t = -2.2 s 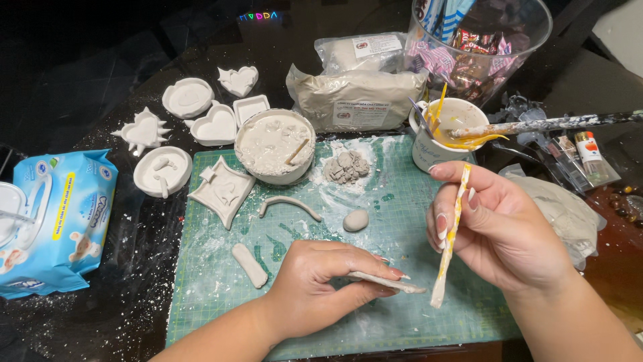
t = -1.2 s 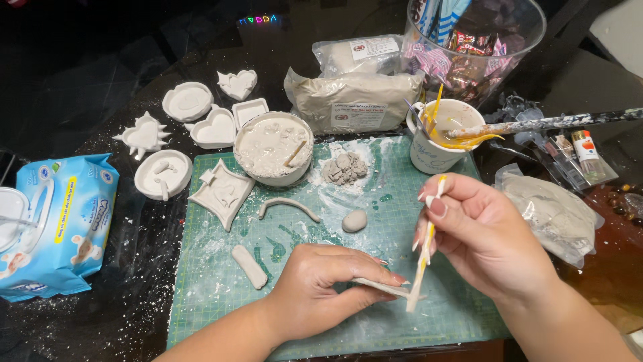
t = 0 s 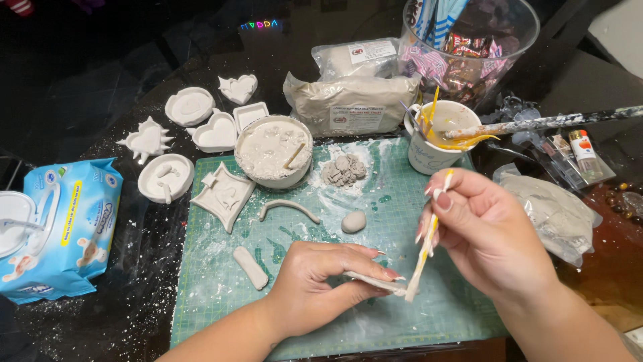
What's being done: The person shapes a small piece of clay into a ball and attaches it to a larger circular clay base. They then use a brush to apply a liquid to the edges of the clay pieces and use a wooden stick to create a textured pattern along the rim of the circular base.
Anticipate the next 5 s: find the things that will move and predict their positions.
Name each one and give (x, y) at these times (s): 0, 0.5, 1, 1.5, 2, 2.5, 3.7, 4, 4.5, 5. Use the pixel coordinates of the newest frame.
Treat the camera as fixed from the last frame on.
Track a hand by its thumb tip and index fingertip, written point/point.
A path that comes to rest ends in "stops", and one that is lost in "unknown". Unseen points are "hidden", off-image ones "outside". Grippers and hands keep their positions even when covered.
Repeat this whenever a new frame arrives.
flat round clay disc: (381, 284) (380, 286) (380, 289) (379, 291) (379, 291) (377, 290) (376, 297) stops
clay-smeared yellow sculpting tool: (429, 237) (427, 247) (436, 249) (440, 236) (444, 229) (440, 230) (440, 244) (437, 253) (443, 238) (441, 234)
left hand: (386, 289)/(388, 279) (385, 289)/(389, 281) (380, 285)/(382, 281) (381, 284)/(385, 283) (379, 283)/(381, 283) (376, 287)/(376, 281) (376, 287)/(375, 292) (374, 286)/(374, 291) (375, 292)/(374, 292) (375, 296)/(372, 291)
right hand: (437, 200)/(429, 195) (431, 211)/(421, 204) (442, 211)/(434, 205) (448, 199)/(442, 193) (456, 193)/(452, 188) (451, 194)/(448, 188) (451, 205)/(446, 202) (447, 214)/(443, 211) (454, 197)/(452, 197) (453, 199)/(451, 194)

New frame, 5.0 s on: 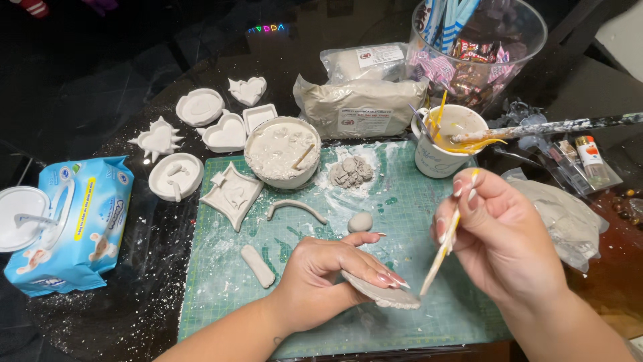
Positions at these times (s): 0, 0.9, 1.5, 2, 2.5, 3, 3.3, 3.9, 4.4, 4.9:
flat round clay disc: (382, 293) (377, 288) (378, 290) (381, 295) (380, 296) (378, 294) (373, 278) (371, 264) stops
clay-smeared yellow sculpting tool: (449, 233) (445, 240) (439, 253) (445, 249) (451, 242) (444, 247) (444, 223) (443, 210) (433, 219) (424, 233)
left hand: (383, 292)/(381, 287) (382, 282)/(369, 283) (383, 284)/(367, 286) (384, 286)/(369, 289) (384, 289)/(370, 290) (383, 285)/(368, 288) (378, 273)/(360, 274) (378, 268)/(364, 259) stops
right hand: (461, 198)/(459, 194) (453, 201)/(452, 199) (456, 217)/(449, 216) (455, 211)/(450, 209) (465, 204)/(460, 202) (459, 211)/(454, 209) (455, 196)/(456, 188) (460, 178)/(457, 179) (447, 189)/(447, 184) (431, 200)/(431, 195)

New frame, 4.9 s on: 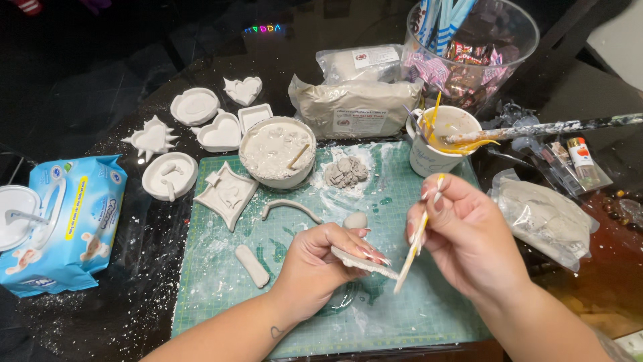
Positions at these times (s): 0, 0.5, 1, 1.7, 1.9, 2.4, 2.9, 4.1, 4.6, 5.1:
flat round clay disc: (366, 263) (364, 264) (368, 269) (365, 267) (364, 267) (362, 267) (359, 262) (356, 261) (355, 259) (350, 240)
clay-smeared yellow sculpting tool: (419, 234) (425, 232) (434, 225) (423, 230) (414, 244) (432, 227) (430, 215) (434, 219) (434, 210) (422, 205)
left hand: (374, 269)/(356, 259) (371, 270)/(353, 261) (374, 271)/(357, 264) (372, 269)/(356, 262) (372, 268)/(353, 262) (370, 273)/(350, 260) (364, 269)/(346, 255) (358, 267)/(342, 254) (357, 261)/(341, 249) (359, 243)/(352, 226)
right hand: (426, 202)/(426, 196) (435, 200)/(436, 195) (444, 191)/(445, 186) (431, 198)/(430, 193) (426, 210)/(423, 207) (440, 195)/(442, 191) (443, 184)/(445, 184) (447, 186)/(449, 191) (448, 179)/(448, 180) (433, 180)/(433, 175)

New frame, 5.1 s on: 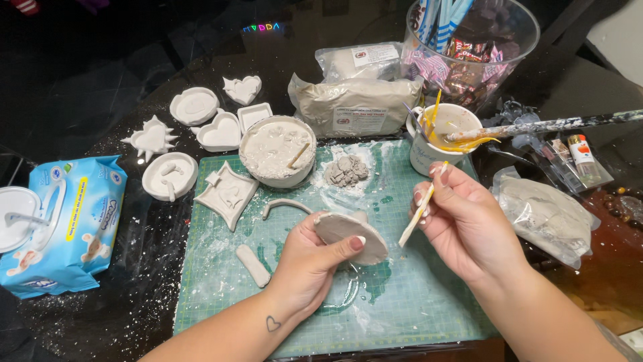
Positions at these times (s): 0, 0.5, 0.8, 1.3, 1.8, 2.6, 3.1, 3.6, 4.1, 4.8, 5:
flat round clay disc: (352, 239) (362, 252) (363, 257) (362, 261) (365, 266) (360, 265) (358, 266) (360, 264) (359, 263) (359, 270) (359, 272)
clay-smeared yellow sculpting tool: (423, 204) (413, 223) (412, 229) (421, 227) (435, 208) (426, 222) (417, 236) (428, 230) (433, 215) (416, 246) (433, 217)
left hand: (360, 242)/(353, 225) (373, 266)/(355, 250) (377, 273)/(356, 256) (379, 277)/(354, 258) (381, 281)/(358, 263) (376, 279)/(351, 261) (376, 282)/(352, 263) (377, 278)/(352, 261) (376, 277)/(350, 261) (378, 283)/(352, 266) (377, 286)/(350, 267)
right hand: (434, 179)/(434, 174) (426, 187)/(425, 189) (422, 195)/(421, 195) (430, 197)/(430, 192) (448, 177)/(446, 177) (437, 193)/(439, 188) (428, 202)/(425, 202) (437, 196)/(437, 192) (445, 182)/(444, 181) (425, 211)/(421, 211) (439, 192)/(439, 189)

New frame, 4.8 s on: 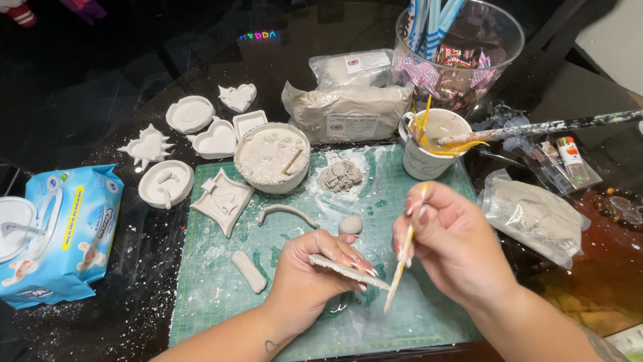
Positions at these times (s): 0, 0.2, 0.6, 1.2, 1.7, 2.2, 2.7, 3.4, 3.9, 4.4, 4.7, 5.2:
flat round clay disc: (351, 273) (351, 275) (353, 278) (354, 280) (355, 280) (353, 279) (353, 282) (351, 288) (350, 289) (344, 281) (344, 282) (344, 289)
clay-smeared yellow sculpting tool: (406, 247) (423, 219) (405, 256) (406, 258) (425, 234) (424, 226) (406, 257) (428, 230) (412, 253) (418, 244) (420, 244) (423, 231)
left hand: (370, 285)/(344, 268) (369, 288)/(342, 270) (371, 294)/(344, 272) (373, 294)/(343, 275) (372, 295)/(342, 274) (372, 295)/(342, 274) (371, 296)/(344, 278) (365, 302)/(338, 283) (365, 304)/(337, 283) (361, 294)/(330, 272) (361, 298)/(329, 275) (360, 303)/(330, 283)
right hand: (413, 213)/(410, 213) (427, 195)/(428, 191) (414, 221)/(410, 221) (416, 223)/(413, 223) (436, 201)/(434, 201) (435, 194)/(432, 190) (417, 222)/(408, 224) (439, 197)/(435, 194) (421, 218)/(418, 219) (433, 212)/(429, 213) (432, 208)/(432, 212) (434, 199)/(434, 198)

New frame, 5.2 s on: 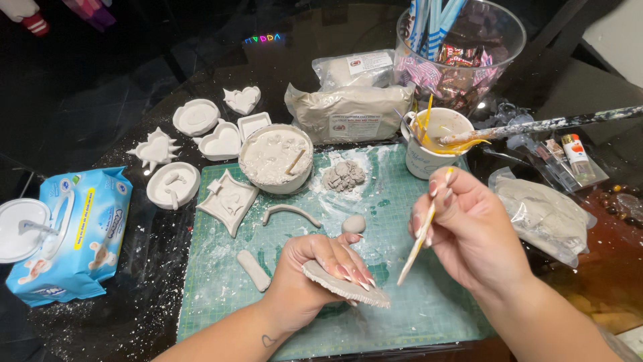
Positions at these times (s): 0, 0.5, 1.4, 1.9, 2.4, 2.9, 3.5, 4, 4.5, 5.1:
flat round clay disc: (346, 286) (344, 282) (345, 284) (344, 286) (347, 293) (341, 245) (348, 252) (367, 281) stops
clay-smeared yellow sculpting tool: (424, 228) (407, 253) (410, 254) (411, 251) (426, 234) (424, 196) (409, 204) (407, 212) (391, 237) (392, 242)
left hand: (361, 299)/(331, 279) (356, 296)/(329, 277) (361, 299)/(331, 277) (357, 300)/(329, 279) (360, 303)/(331, 285) (344, 241)/(341, 221) (368, 251)/(354, 250) (389, 289)/(358, 279) (392, 294)/(383, 282) (389, 295)/(383, 285)
right hand: (434, 196)/(435, 195) (418, 219)/(416, 222) (418, 220)/(418, 223) (418, 216)/(420, 219) (435, 203)/(437, 204) (436, 176)/(439, 171) (419, 178)/(412, 171) (415, 180)/(403, 168) (388, 204)/(376, 195) (389, 209)/(381, 201)

